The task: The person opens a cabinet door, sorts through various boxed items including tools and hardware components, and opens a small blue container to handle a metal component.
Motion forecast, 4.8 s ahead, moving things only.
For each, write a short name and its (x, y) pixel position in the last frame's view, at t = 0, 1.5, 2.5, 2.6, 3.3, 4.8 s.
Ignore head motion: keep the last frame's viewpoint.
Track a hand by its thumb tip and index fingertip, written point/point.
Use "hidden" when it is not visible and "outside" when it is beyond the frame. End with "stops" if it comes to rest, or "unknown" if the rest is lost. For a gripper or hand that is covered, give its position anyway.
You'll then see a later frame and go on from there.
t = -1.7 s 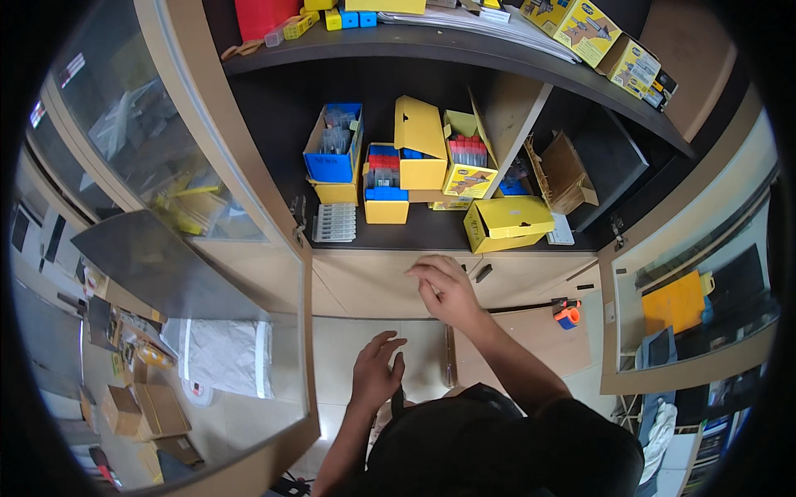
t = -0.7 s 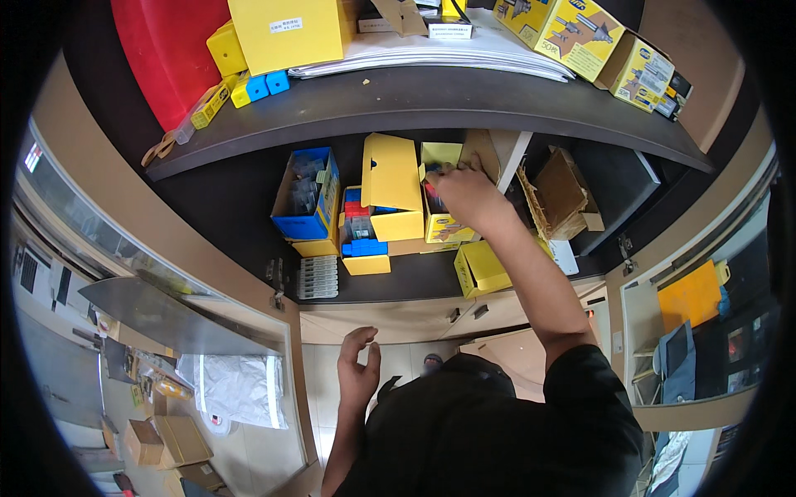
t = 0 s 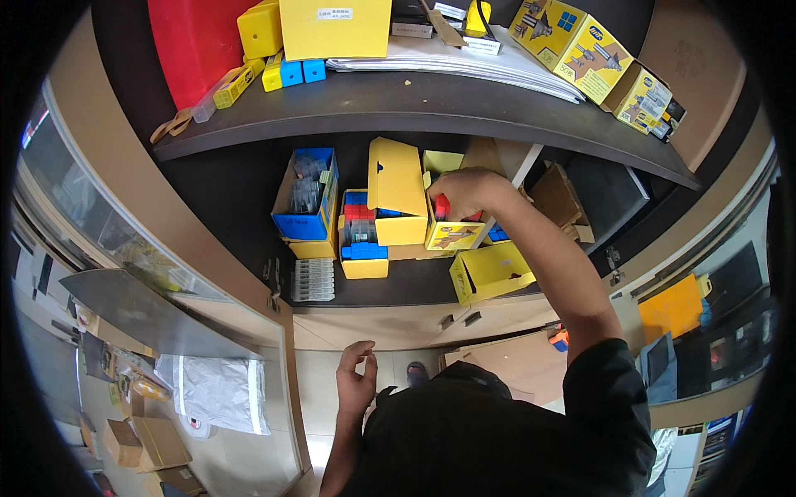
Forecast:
bundle of clear red-capped cases: (443, 206) (454, 181) (354, 332) (353, 333) (369, 325) (373, 345)
bundle of clear red-capped cases: hidden (420, 165) (368, 294) (373, 299) (442, 252) (384, 334)
left hand: (372, 357)/(371, 344) (374, 236)/(418, 215) (349, 306)/(352, 278) (350, 306)/(351, 277) (337, 314)/(353, 279) (375, 334)/(382, 323)
right hand: (457, 227)/(436, 205) (428, 196)/(422, 177) (379, 316)/(368, 260) (376, 321)/(364, 263) (435, 279)/(453, 209) (384, 362)/(379, 321)

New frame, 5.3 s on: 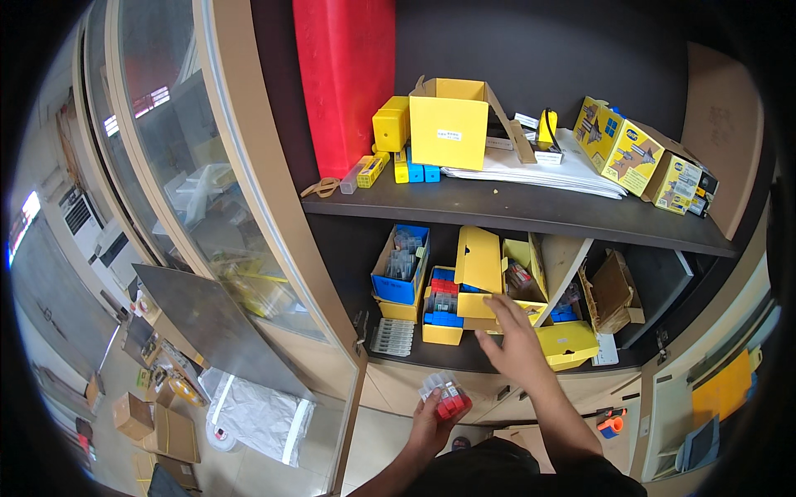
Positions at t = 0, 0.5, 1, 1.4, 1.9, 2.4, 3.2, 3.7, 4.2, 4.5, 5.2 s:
bundle of clear red-capped cases: (448, 400) (443, 398) (442, 402) (443, 406) (467, 369) (454, 354) (431, 341) (429, 338) (449, 299) (519, 257) hidden
bundle of clear red-capped cases: (442, 391) (438, 390) (442, 393) (438, 398) (456, 366) (441, 356) (414, 342) (412, 338) (437, 298) (516, 244) hidden
left hand: (435, 389)/(446, 386) (425, 388)/(443, 383) (426, 390)/(444, 384) (420, 392)/(441, 390) (441, 355)/(458, 351) (435, 345)/(443, 340) (404, 335)/(416, 328) (396, 329)/(411, 323) (441, 288)/(432, 273) (533, 242)/(508, 221) (503, 302)/(495, 308)
right hand: (482, 334)/(491, 301) (527, 308)/(542, 273) (546, 321)/(549, 281) (540, 336)/(538, 318) (544, 343)/(545, 329) (529, 278)/(527, 262) (541, 253)/(530, 248) (537, 261)/(532, 257) (540, 281)/(556, 254) (540, 298)/(555, 266) (556, 385)/(555, 363)

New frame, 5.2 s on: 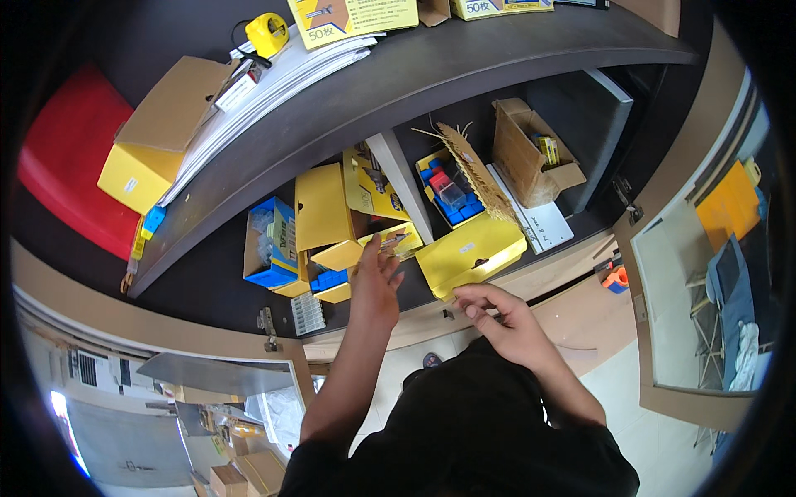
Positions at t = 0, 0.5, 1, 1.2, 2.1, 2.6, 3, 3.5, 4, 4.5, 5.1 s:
yellow box printed with router bits: (379, 205) (360, 198) (312, 284) (319, 327) (393, 346) (357, 349) (353, 347) (338, 345) (335, 346) (330, 347) (307, 360)
bundle of clear red-capped cases: hidden hidden hidden hidden (399, 361) (362, 362) (358, 360) (344, 356) (343, 356) (337, 359) hidden
plain yellow box with flip lid: (325, 217) (325, 217) (325, 217) (325, 217) (318, 221) (316, 231) stops
block of clear red-capped cases: hidden hidden hidden hidden hidden (342, 217) (342, 217) (336, 218) (306, 219) (252, 256) (252, 256)
left hand: (372, 237)/(376, 242) (357, 227)/(371, 219) (307, 328)/(335, 315) (318, 367)/(340, 350) (394, 387)/(378, 366) (362, 389)/(347, 362) (357, 387)/(344, 358) (343, 385)/(328, 354) (341, 384)/(325, 353) (337, 386)/(323, 357) (333, 386)/(329, 364)
right hand: (471, 315)/(457, 291) (470, 335)/(452, 316) (451, 341)/(433, 326) (441, 341)/(423, 328) (325, 251)/(342, 179) (363, 213)/(335, 198) (362, 224)/(361, 193) (369, 228)/(340, 184) (376, 211)/(347, 170) (353, 233)/(333, 196) (353, 258)/(342, 246)

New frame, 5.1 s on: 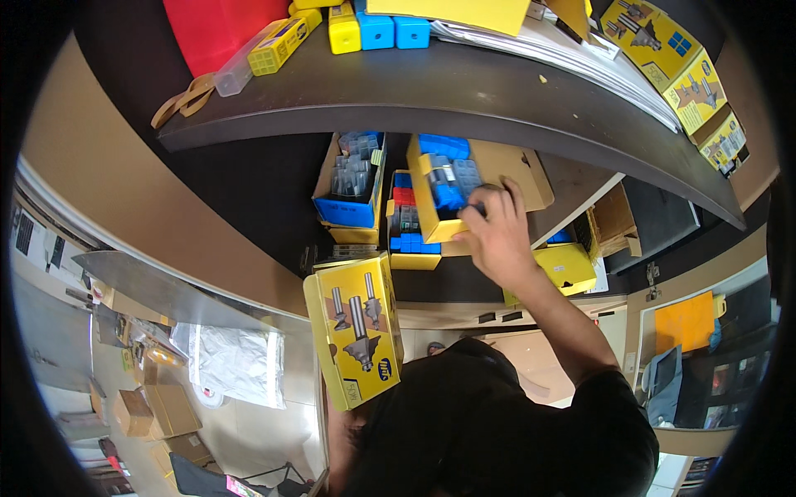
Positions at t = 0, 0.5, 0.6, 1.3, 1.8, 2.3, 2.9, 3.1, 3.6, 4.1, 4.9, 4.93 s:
yellow box printed with router bits: (356, 329) (336, 330) (338, 324) (353, 344) (396, 326) (415, 329) (418, 323) (417, 324) (424, 320) (424, 319) (410, 328) (411, 327)
plain yellow box with flip lid: (445, 189) (415, 196) stops
yellow box of blue and red cases: (409, 224) (418, 217) (420, 216) (434, 206) stops
open yellow box of loose cases: (510, 206) (510, 206) (510, 206) (510, 206) (510, 206) (510, 206) (510, 206) (510, 206) (510, 206) (510, 206) (475, 221) (475, 221)
single clear red-capped case: hidden hidden hidden hidden hidden hidden (482, 178) (481, 180) (489, 189) (498, 169) hidden hidden
left hand: (369, 366)/(359, 337) (361, 358)/(356, 330) (359, 360)/(355, 333) (346, 384)/(347, 360) (380, 356)/(382, 334) (388, 359)/(390, 338) (387, 357)/(392, 338) (387, 357)/(392, 338) (391, 353)/(397, 335) (395, 347)/(402, 330) (377, 354)/(387, 338) (377, 353)/(387, 338)
right hand: (462, 234)/(465, 218) (390, 269)/(379, 250) (413, 276)/(411, 253) (438, 238)/(436, 207) (491, 220)/(445, 215) (492, 191)/(487, 167) (500, 168)/(498, 161) (486, 211)/(486, 199) (505, 191)/(502, 178) (526, 178)/(513, 165) (488, 220)/(490, 221) (492, 218)/(494, 219)

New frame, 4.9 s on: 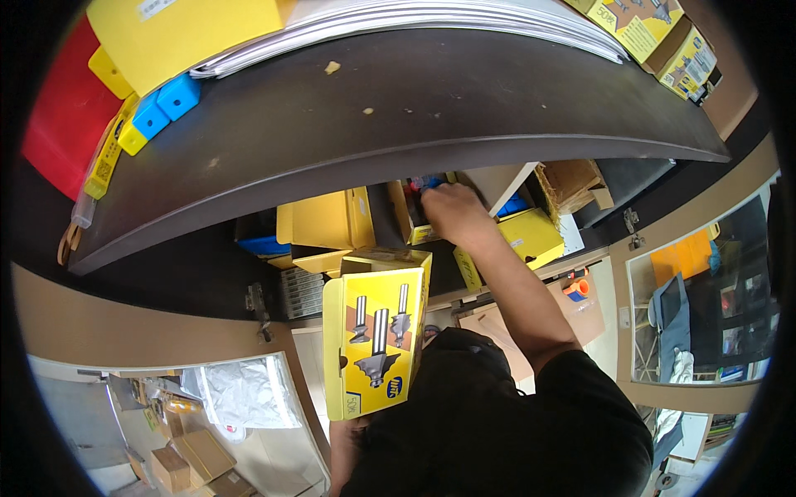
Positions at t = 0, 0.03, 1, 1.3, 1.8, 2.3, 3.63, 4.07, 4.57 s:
yellow box printed with router bits: (377, 335) (378, 335) (377, 341) (344, 346) (359, 319) (426, 177) (452, 201) stops
plain yellow box with flip lid: (317, 229) (317, 229) (317, 229) (317, 229) (317, 229) (317, 229) (336, 213) (326, 215) (322, 213)
open yellow box of loose cases: (420, 209) (420, 209) (426, 203) (430, 193) (430, 193) hidden hidden hidden hidden
left hand: (350, 368)/(359, 349) (350, 368)/(359, 349) (345, 369)/(357, 352) (328, 379)/(341, 360) (342, 368)/(356, 345) (407, 225)/(411, 211) (367, 253)/(361, 225) (369, 269)/(374, 236) (368, 265)/(377, 245)
right hand: (431, 206)/(434, 207) (435, 204)/(437, 204) (423, 239)/(424, 226) (415, 247)/(410, 226) (498, 250)/(488, 231) (490, 314)/(483, 293) (456, 357)/(437, 337) (410, 283)/(415, 232) (356, 235)/(343, 180)

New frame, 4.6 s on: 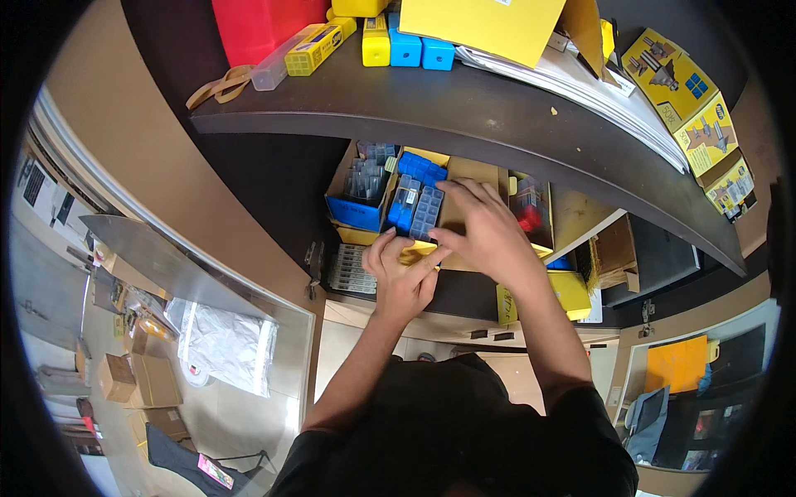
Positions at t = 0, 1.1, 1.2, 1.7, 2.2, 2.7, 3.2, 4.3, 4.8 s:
block of clear red-capped cases: (427, 212) (453, 197) (455, 197) (476, 181) (486, 171) (481, 175) (437, 204) (432, 216) (430, 213)
left hand: (430, 267)/(447, 251) (429, 265)/(455, 247) (428, 266)/(455, 247) (427, 267)/(453, 247) (429, 267)/(454, 247) (430, 266)/(454, 246) (429, 269)/(452, 249) (423, 290)/(440, 271) (367, 311)/(361, 309)
right hand: (440, 234)/(447, 185) (472, 222)/(467, 157) (477, 227)/(472, 157) (483, 203)/(499, 147) (491, 183)/(506, 142) (483, 191)/(501, 146) (437, 222)/(446, 169) (437, 251)/(434, 218) (415, 278)/(412, 264)

